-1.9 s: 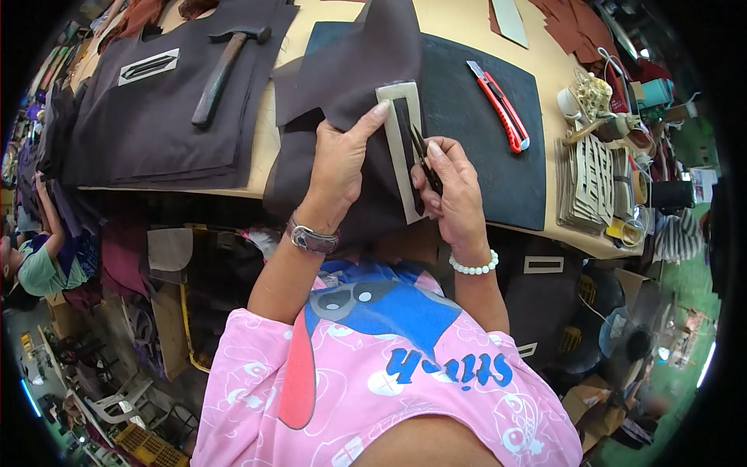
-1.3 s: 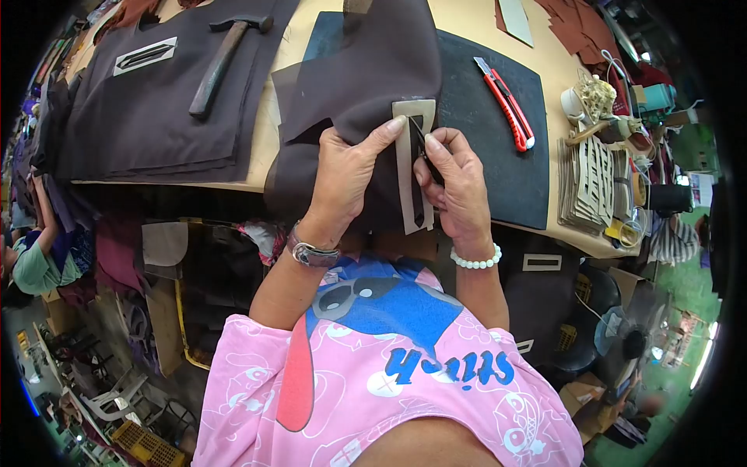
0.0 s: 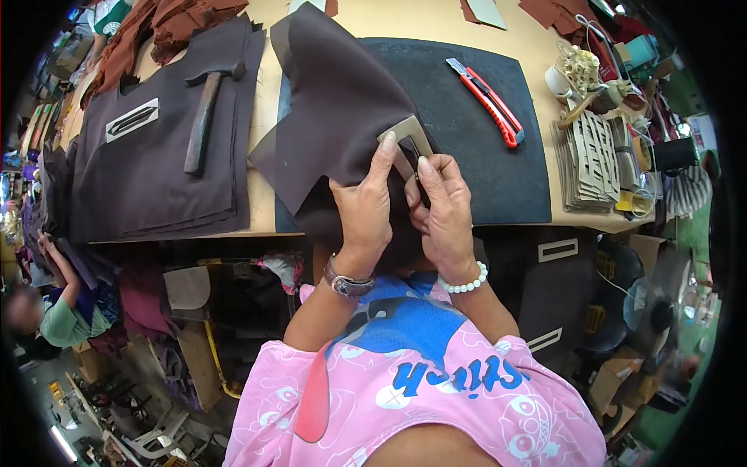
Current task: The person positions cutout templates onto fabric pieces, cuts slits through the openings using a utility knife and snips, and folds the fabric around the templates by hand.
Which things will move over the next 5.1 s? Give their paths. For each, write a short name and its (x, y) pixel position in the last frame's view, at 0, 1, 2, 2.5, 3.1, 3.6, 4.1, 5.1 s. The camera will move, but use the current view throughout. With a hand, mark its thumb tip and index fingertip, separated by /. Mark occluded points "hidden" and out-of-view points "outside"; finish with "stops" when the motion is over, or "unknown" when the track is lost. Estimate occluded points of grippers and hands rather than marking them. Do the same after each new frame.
dark brown fabric panel with slotted template: (344, 128) (346, 121) (338, 139) (330, 160) (356, 208) (359, 202) (355, 201) (326, 138)
black thread snips: (418, 181) (511, 183) stops
left hand: (392, 141)/(378, 125) (392, 148)/(390, 134) (377, 159)/(372, 137) (321, 132)/(304, 113) (408, 178)/(412, 170) (376, 178)/(386, 169) (377, 178)/(386, 171) (345, 180)/(329, 162)
right hand: (425, 160)/(424, 169) (412, 135)/(419, 126) (389, 116)/(395, 110) (436, 186)/(435, 148) (445, 188)/(438, 155) (458, 207)/(451, 190) (435, 179)/(443, 144) (352, 151)/(362, 103)

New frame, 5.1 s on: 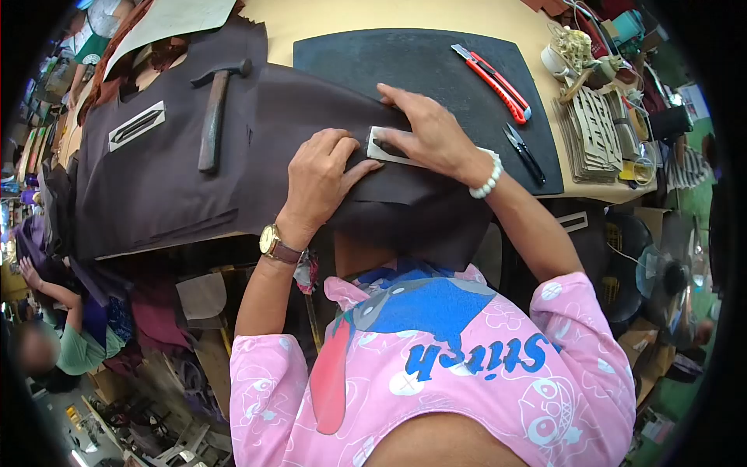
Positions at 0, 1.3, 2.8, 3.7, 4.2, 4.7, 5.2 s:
dark brown fabric panel with slotted template: (350, 123) (441, 92) (404, 112) (379, 105) (293, 89) (217, 98) (193, 12)
left hand: (371, 163)/(355, 146) (442, 151)/(437, 130) (353, 184)/(347, 177) (320, 54)/(298, 47) (170, 71)/(172, 68) (75, 109)/(79, 105) unknown
right hand: (378, 133)/(382, 88) (461, 144)/(454, 130) (436, 144)/(439, 105) (389, 91)/(394, 68) (337, 60)/(335, 39) (292, 22)/(301, 26) unknown

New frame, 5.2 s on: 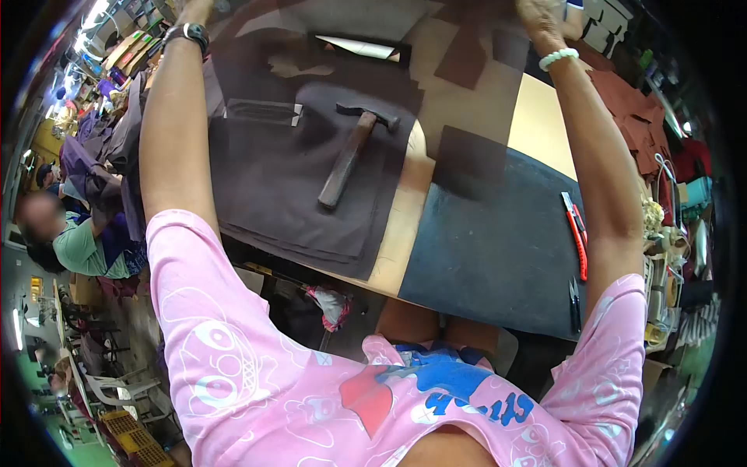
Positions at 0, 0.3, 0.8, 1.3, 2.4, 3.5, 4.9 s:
dark brown fabric panel with slotted template: (373, 41) (371, 23) (283, 151) (281, 164) (301, 160) (261, 151) (421, 253)
hammer with wooden handle: (351, 152) (351, 152) (351, 152) (351, 152) hidden (382, 103) (370, 160)
left hand: outside (149, 27)/(147, 24) (171, 154)/(165, 144) (224, 127)/(201, 114) (280, 94)/(250, 86) (341, 114)/(297, 84) (482, 236)/(481, 191)
right hand: outside (518, 52)/(506, 21) (360, 211)/(336, 193) (331, 222)/(337, 176) (384, 131)/(398, 99) (377, 86)/(392, 59) (563, 406)/(567, 407)

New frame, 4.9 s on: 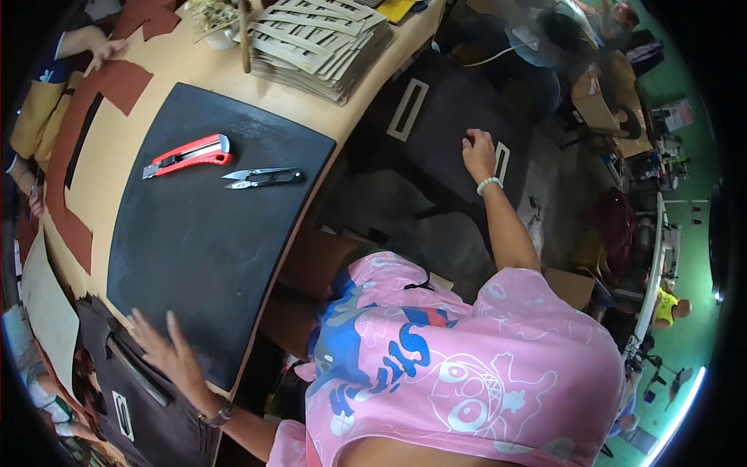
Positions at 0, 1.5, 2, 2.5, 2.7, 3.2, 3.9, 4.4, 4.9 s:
dark brown fabric panel with slotted template: (455, 152) hidden (163, 251) (193, 301) (194, 305) (195, 303) (190, 300) (213, 286) (199, 300)
black thread snips: (264, 177) (264, 177) (264, 177) (264, 177) (276, 178) (295, 122) (219, 224) (211, 237) (196, 263)

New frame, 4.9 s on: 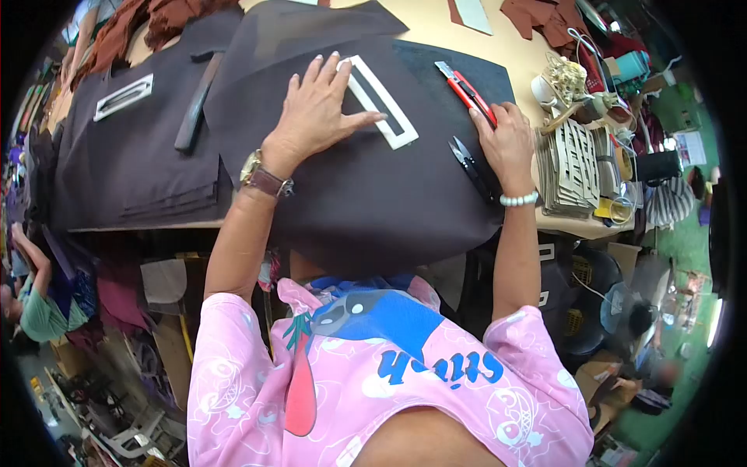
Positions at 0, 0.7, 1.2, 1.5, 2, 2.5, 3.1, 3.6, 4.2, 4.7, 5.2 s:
dark brown fabric panel with slotted template: (362, 158) (341, 165) (341, 165) (341, 165) (353, 163) (358, 168) (360, 165) (365, 147) (346, 151) (350, 166) (357, 184)
black thread snips: (472, 168) (472, 168) (472, 168) (472, 168) (472, 168) (472, 168) (472, 168) (472, 168) (394, 112) (411, 205) (397, 188)
red utility knife: (469, 96) (387, 101) (381, 98) (381, 96) (385, 84) (409, 122) (443, 161) (475, 98) (480, 114) stops
left hand: (376, 114)/(344, 59) (383, 134)/(340, 75) unknown
right hand: (477, 114)/(496, 107) (396, 122)/(395, 81) (393, 119)/(389, 80) (394, 117)/(388, 83) (402, 93)/(390, 76) (426, 143)/(412, 108) (453, 181)/(452, 146) (489, 110)/(496, 107) (395, 102)/(384, 98) (413, 177)/(404, 166) (410, 166)/(401, 164)

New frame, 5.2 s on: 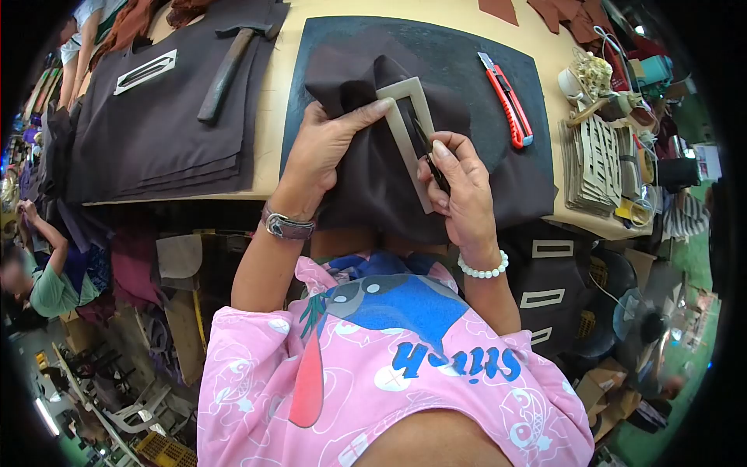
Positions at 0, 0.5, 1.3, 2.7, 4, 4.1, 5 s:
dark brown fabric panel with slotted template: (385, 158) (386, 163) (415, 164) (412, 178) (160, 156) (155, 159) (368, 119)
black thread snips: (430, 158) (437, 157) (448, 175) (452, 75) (519, 132) (504, 136) (442, 138)
left hand: (386, 100)/(368, 95) (402, 112)/(395, 104) (417, 121)/(416, 122) (406, 108)/(403, 94) (115, 103)/(111, 88) (166, 92)/(161, 92) (401, 102)/(403, 97)
right hand: (440, 142)/(430, 141) (444, 134)/(440, 136) (459, 154)/(452, 160) (410, 76)/(412, 78) (518, 112)/(493, 99) (500, 121)/(476, 114) (442, 120)/(433, 123)

